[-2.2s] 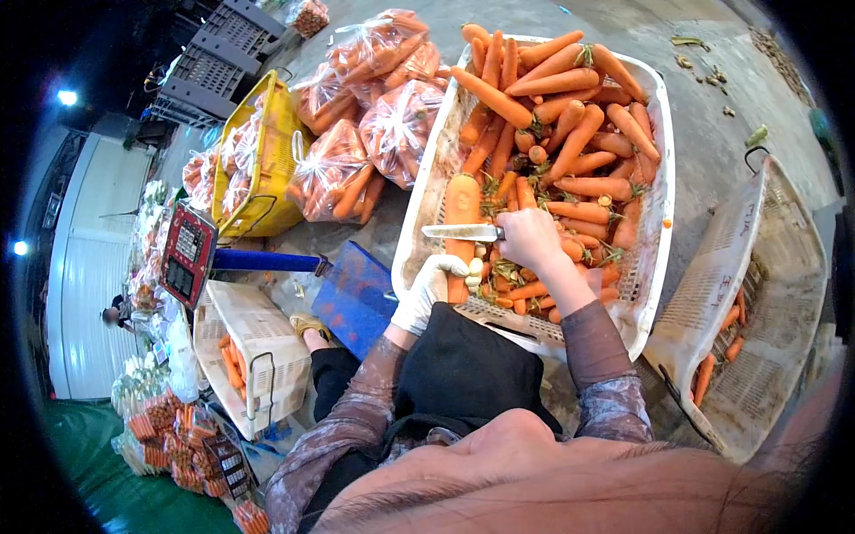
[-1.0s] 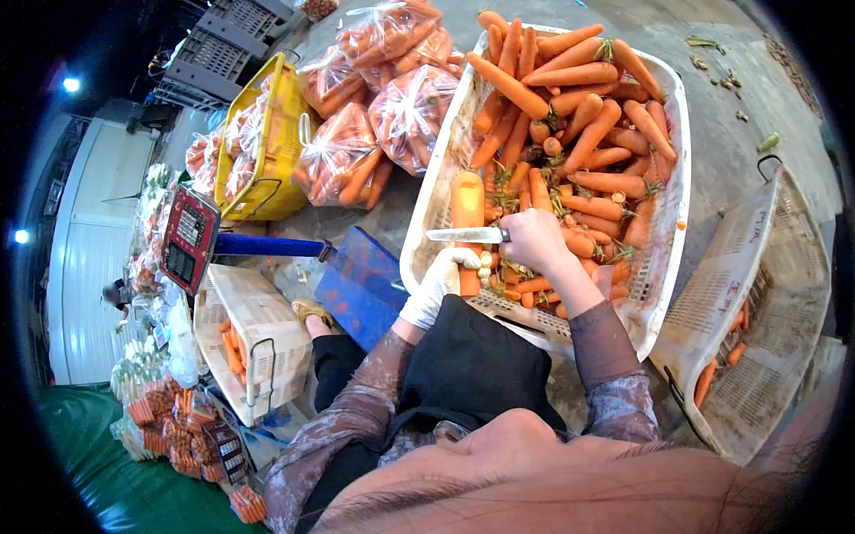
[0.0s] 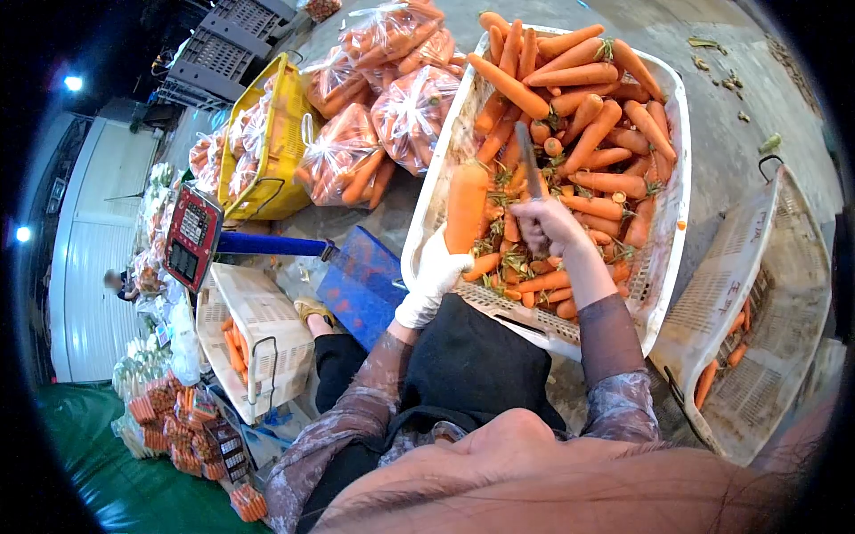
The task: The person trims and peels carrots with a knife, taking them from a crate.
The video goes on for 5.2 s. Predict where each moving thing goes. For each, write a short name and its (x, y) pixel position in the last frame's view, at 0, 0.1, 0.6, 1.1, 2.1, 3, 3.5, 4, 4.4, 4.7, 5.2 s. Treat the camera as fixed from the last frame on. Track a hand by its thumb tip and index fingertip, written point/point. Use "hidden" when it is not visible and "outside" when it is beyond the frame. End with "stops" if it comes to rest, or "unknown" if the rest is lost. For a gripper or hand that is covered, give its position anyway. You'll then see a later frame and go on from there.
small metal knife: (530, 167) (538, 176) hidden hidden (517, 194) (549, 181) (567, 175) (537, 179) (552, 167) (590, 155) (520, 208)
large thick carrot: (465, 214) (467, 215) (491, 267) (213, 341) hidden hidden hidden hidden hidden hidden hidden
medium orange carrot: (541, 191) (541, 191) (541, 191) (538, 200) (500, 201) (301, 277) hidden hidden hidden hidden hidden
plump tapered carrot: hidden hidden hidden hidden hidden (549, 234) (546, 226) (531, 240) (529, 219) (485, 202) (494, 217)
left hand: (470, 260)/(472, 241) (469, 259)/(464, 239) (471, 277)/(464, 245) (216, 324)/(223, 316) (513, 229)/(512, 218) (289, 272)/(331, 259) (317, 238)/(314, 214) (511, 246)/(520, 216) (480, 234)/(470, 199) (509, 221)/(506, 206) (501, 238)/(491, 219)
right hand: (512, 213)/(529, 225) (519, 205)/(533, 219) (554, 226)/(561, 228) (543, 214)/(564, 213) (539, 205)/(548, 208) (572, 246)/(577, 233) (552, 221)/(557, 220) (529, 220)/(529, 224) (539, 207)/(535, 214) (554, 183)/(567, 202) (535, 223)/(541, 224)

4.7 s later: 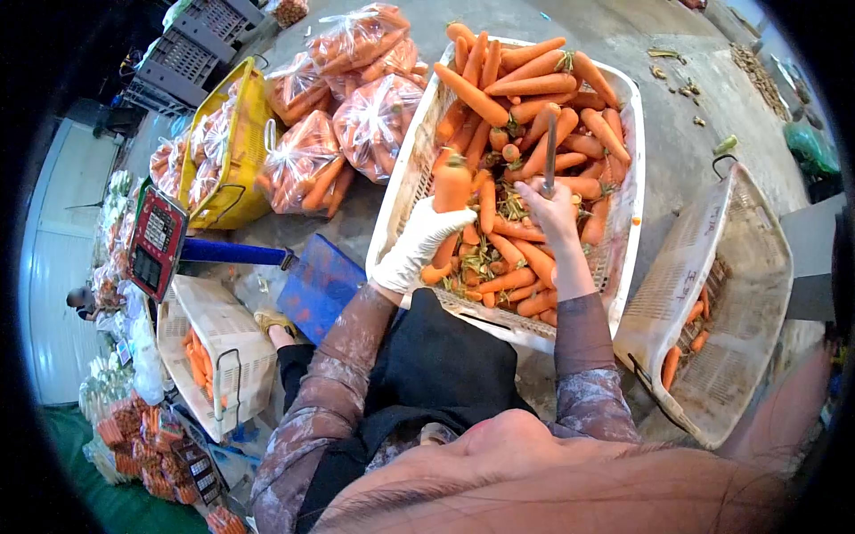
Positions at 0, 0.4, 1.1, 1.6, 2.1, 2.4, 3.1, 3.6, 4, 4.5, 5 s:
small metal knife: (550, 158) (482, 210) (498, 223) (511, 234) (492, 223) (511, 212) (551, 189) (514, 196) (499, 204) (517, 205) (531, 206)
plump tapered carrot: (450, 203) (458, 218) (163, 332) hidden hidden hidden hidden hidden hidden hidden hidden
long orange carrot: (488, 204) (488, 204) (488, 204) (471, 218) (476, 218) (425, 227) hidden hidden hidden hidden hidden
long tapered carrot: (577, 187) (577, 187) (577, 187) (577, 187) (577, 187) (577, 187) (527, 207) (491, 202) (491, 209) (504, 250) (441, 217)
left hand: (474, 220)/(470, 206) (465, 238)/(455, 220) (170, 306)/(177, 301) (459, 192)/(470, 189) (488, 239)/(480, 220) (428, 233)/(430, 212) (346, 241)/(344, 222) (494, 225)/(492, 210) (494, 231)/(489, 212) (496, 267)/(506, 244) (413, 198)/(436, 195)
right hand: (516, 184)/(528, 202) (497, 223)/(502, 224) (477, 222)/(497, 224) (489, 245)/(500, 246) (505, 231)/(511, 227) (532, 223)/(542, 224) (548, 209)/(567, 211) (535, 203)/(546, 209) (518, 217)/(524, 220) (528, 220)/(541, 221) (534, 216)/(544, 213)

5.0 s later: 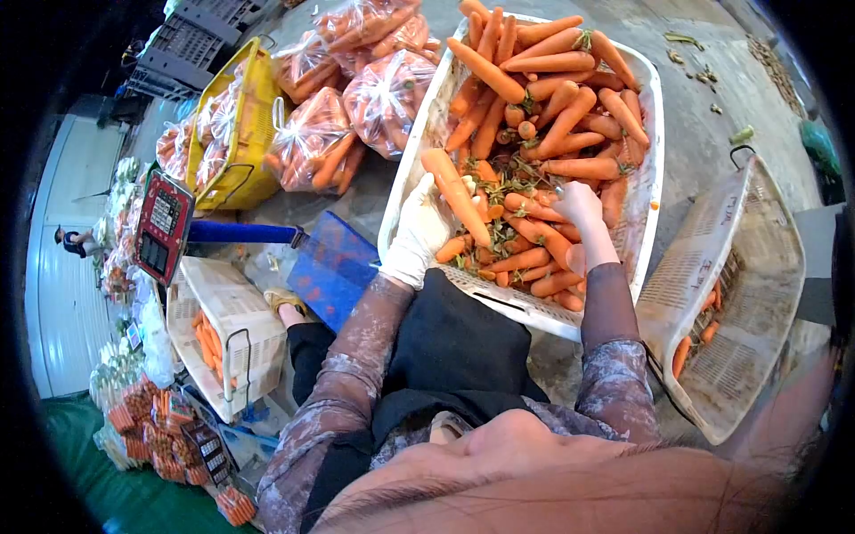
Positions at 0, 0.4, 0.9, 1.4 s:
small metal knife: (548, 186) (473, 210) (529, 151) (562, 186)
long tapered carrot: (457, 195) (449, 206) (456, 215) (183, 315)
left hand: (427, 175)/(451, 171) (427, 182)/(450, 184) (435, 186)/(466, 194) (194, 301)/(188, 297)
right hand: (550, 195)/(561, 193) (500, 213)/(507, 212) (514, 185)/(524, 201) (570, 209)/(572, 198)

